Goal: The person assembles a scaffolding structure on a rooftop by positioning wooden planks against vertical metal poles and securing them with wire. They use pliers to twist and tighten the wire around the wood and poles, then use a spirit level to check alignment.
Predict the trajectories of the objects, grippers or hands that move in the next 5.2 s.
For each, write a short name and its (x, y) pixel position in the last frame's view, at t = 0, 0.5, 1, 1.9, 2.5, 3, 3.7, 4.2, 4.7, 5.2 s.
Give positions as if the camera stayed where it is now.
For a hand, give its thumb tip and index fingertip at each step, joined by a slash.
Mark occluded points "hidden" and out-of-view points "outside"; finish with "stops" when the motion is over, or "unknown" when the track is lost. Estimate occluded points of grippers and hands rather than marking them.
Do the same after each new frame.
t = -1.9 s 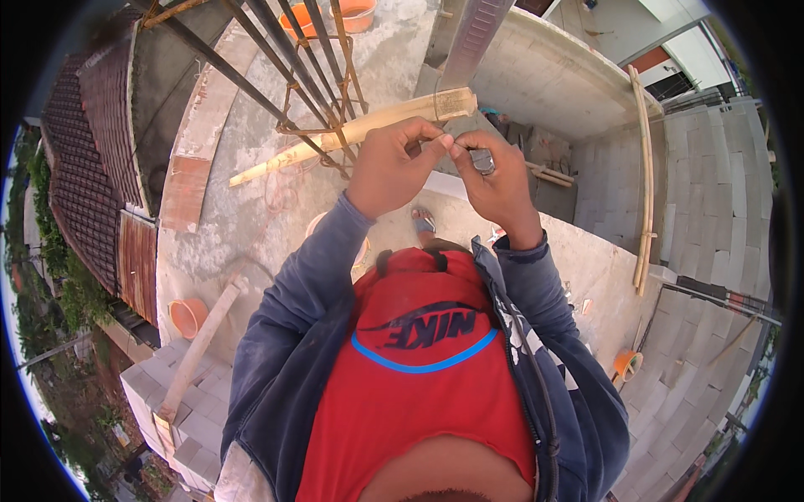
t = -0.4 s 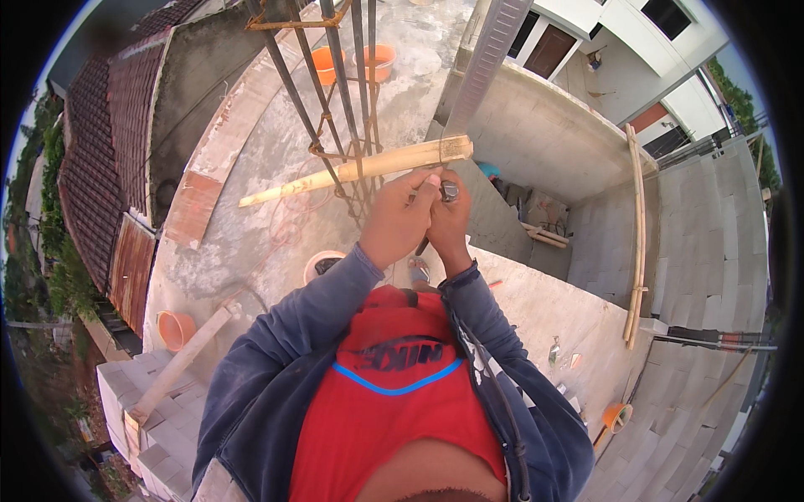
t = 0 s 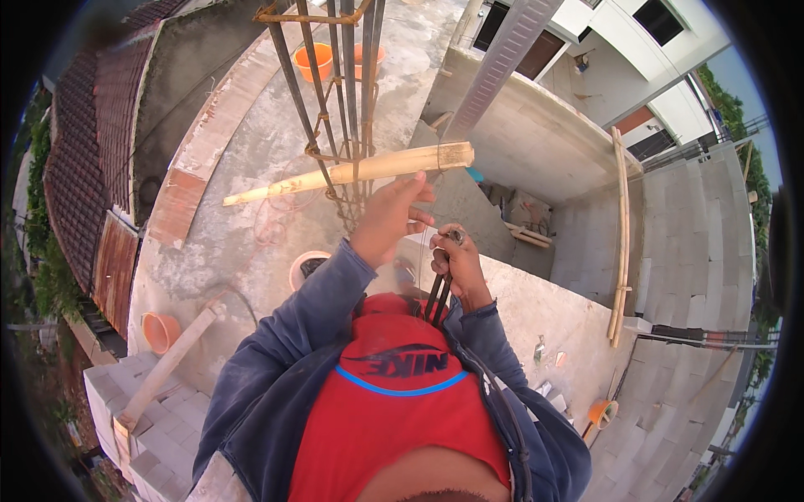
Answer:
metal pliers with black handles: (445, 266) (439, 265) (462, 238) (455, 204) (439, 226) (433, 226) (434, 220) (424, 199) (426, 221) (435, 234)
thin tie wire: (440, 167) (443, 167) (444, 168) (449, 162) (449, 160) (443, 161) (439, 163) (426, 164) (424, 172) (428, 171)
left hand: (421, 174)/(430, 189) (431, 174)/(438, 179) (444, 183)/(436, 181) (457, 196)/(441, 188) (459, 214)/(437, 195) (465, 187)/(459, 201) (461, 191)/(443, 191) (452, 210)/(439, 188) (457, 195)/(462, 176) (453, 193)/(445, 216)
right hand: (439, 234)/(440, 232) (427, 280)/(434, 265) (452, 254)/(454, 255) (448, 247)/(461, 224) (431, 226)/(433, 221) (405, 253)/(418, 236) (413, 256)/(420, 240) (401, 237)/(408, 219) (416, 268)/(399, 264) (435, 282)/(462, 249)

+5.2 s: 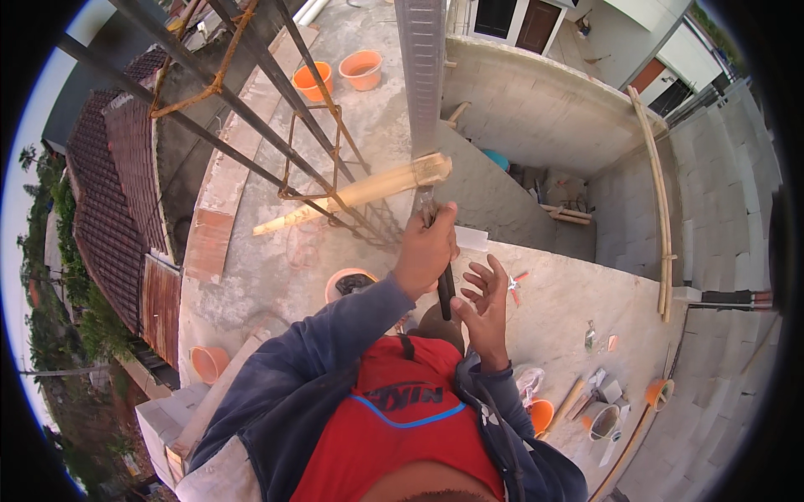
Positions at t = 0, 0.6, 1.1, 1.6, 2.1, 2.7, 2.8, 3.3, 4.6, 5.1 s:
metal pliers with black handles: (437, 251) (434, 213) (443, 236) (433, 228) (428, 223) (441, 240) (444, 246) (429, 224) (441, 243) (455, 241)
thin tie wire: (418, 183) (417, 177) (410, 188) (407, 194) (401, 189) (406, 193) (406, 195) (401, 196) (399, 196) (414, 188)
left hand: (451, 202)/(446, 229) (462, 198)/(450, 218) (464, 213)/(460, 234) (462, 208)/(453, 230) (457, 220)/(442, 218) (459, 207)/(449, 231) (458, 205)/(452, 229) (457, 210)/(449, 223) (465, 218)/(450, 233) (461, 208)/(466, 215)
right hand: (448, 300)/(476, 258) (428, 241)/(438, 226) (442, 283)/(438, 265) (437, 269)/(449, 247) (418, 248)/(426, 227) (436, 288)/(439, 267) (434, 285)/(449, 256) (423, 253)/(438, 238) (439, 296)/(437, 262) (464, 277)/(474, 266)

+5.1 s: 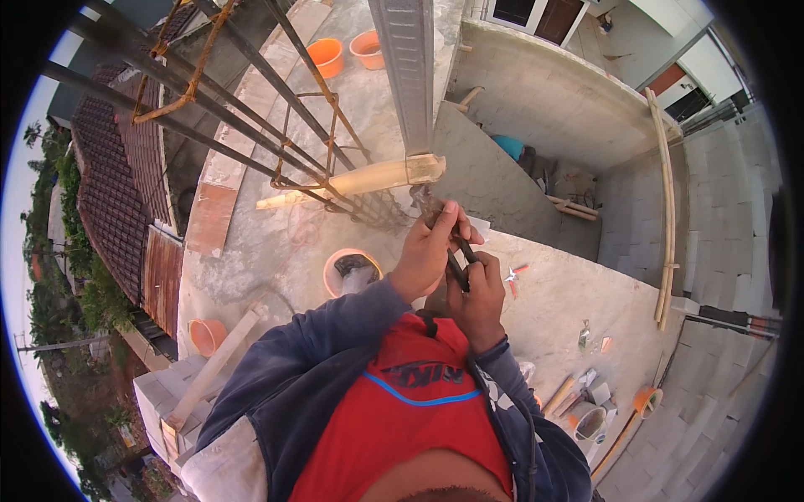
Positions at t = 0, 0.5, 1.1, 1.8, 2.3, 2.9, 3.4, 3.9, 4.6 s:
metal pliers with black handles: (448, 238) (452, 233) (454, 233) (462, 225) (456, 237) (445, 236) (437, 224) (437, 236) (434, 237)
thin tie wire: (410, 182) (421, 175) (426, 173) (434, 174) (426, 183) (420, 187) (415, 184) (414, 195) (414, 199)
left hand: (456, 207)/(461, 215) (454, 229)/(463, 197) (451, 231)/(472, 214) (465, 218)/(471, 212) (464, 232)/(462, 220) (445, 230)/(452, 221) (444, 224)/(441, 216) (427, 223)/(429, 221) (418, 216)/(425, 220)
right hand: (456, 274)/(466, 264) (452, 286)/(465, 250) (449, 293)/(469, 261) (464, 249)/(475, 227) (454, 266)/(458, 246) (437, 270)/(442, 253) (429, 238)/(434, 212) (426, 267)/(429, 270) (431, 261)/(431, 270)

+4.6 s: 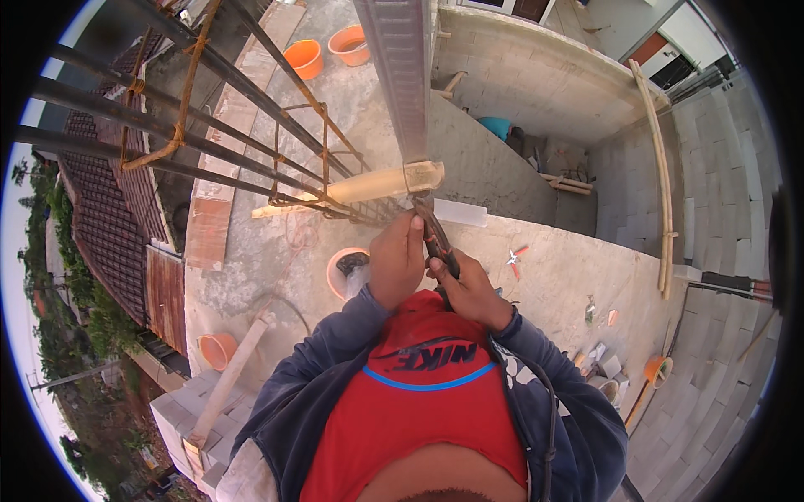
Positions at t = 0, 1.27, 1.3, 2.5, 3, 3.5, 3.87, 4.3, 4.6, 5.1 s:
metal pliers with black handles: (435, 236) (435, 242) (437, 244) (530, 226) (520, 228) (519, 204) (518, 210) (521, 222) (516, 235) (503, 247)
thin tie wire: (412, 201) (413, 224) (414, 226) hidden (348, 252) hidden hidden hidden hidden hidden
left hand: (418, 219)/(425, 221) (420, 238)/(422, 240) (420, 241)/(423, 243) (399, 282)/(399, 291) (384, 254)/(374, 272) (381, 210)/(367, 199) (382, 202)/(367, 188) (380, 207)/(365, 193) (375, 210)/(364, 196) (381, 202)/(360, 192)
right hand: (434, 260)/(435, 267) (436, 269)/(430, 263) (437, 272)/(430, 265) (529, 232)/(533, 232) (526, 235)/(528, 231) (521, 212)/(527, 210) (521, 220)/(526, 218) (525, 233)/(528, 230) (518, 243)/(524, 239) (509, 254)/(511, 249)

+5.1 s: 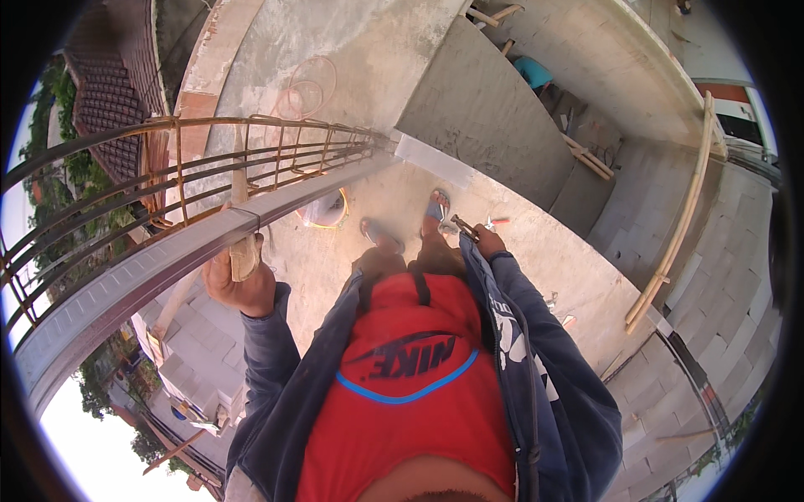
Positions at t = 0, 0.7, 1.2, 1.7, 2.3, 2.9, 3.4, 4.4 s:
metal pliers with black handles: (466, 228) (480, 227) (485, 246) (389, 363) (437, 389) (499, 402) (535, 409) (549, 444)
thin tie wire: hidden hidden (234, 255) (350, 347) (400, 379) (475, 401) (531, 400) (566, 436)
left hand: (252, 232)/(230, 220) (255, 240)/(225, 228) (235, 282)/(242, 257) (338, 349)/(348, 348) (385, 381)/(390, 373) (465, 403)/(474, 394) (532, 396)/(531, 391) (577, 432)/(575, 426)
right hand: (469, 239)/(475, 234) (486, 239)/(488, 235) (480, 256)/(487, 255) (362, 357)/(369, 341) (410, 383)/(412, 380) (489, 402)/(490, 401) (534, 406)/(535, 405) (555, 441)/(554, 441)

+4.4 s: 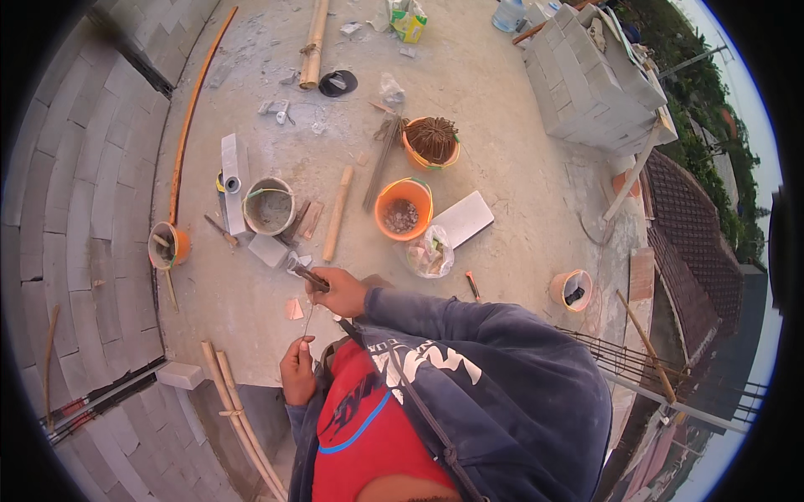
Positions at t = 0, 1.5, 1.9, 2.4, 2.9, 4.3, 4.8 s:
metal pliers with black handles: (309, 277) (459, 248) (448, 230) (514, 260) (538, 266) (592, 61) (545, 29)
left hand: (305, 344)/(315, 342) (386, 322)/(373, 328) (388, 331)/(378, 331) (414, 302)/(400, 300) (500, 262)/(492, 260) (586, 71)/(580, 64) (548, 36)/(544, 31)
right hand: (313, 297)/(313, 293) (442, 249)/(449, 244) (429, 238)/(435, 234) (496, 263)/(500, 266) (527, 266)/(530, 270) (608, 55)/(598, 55) (616, 43)/(625, 46)

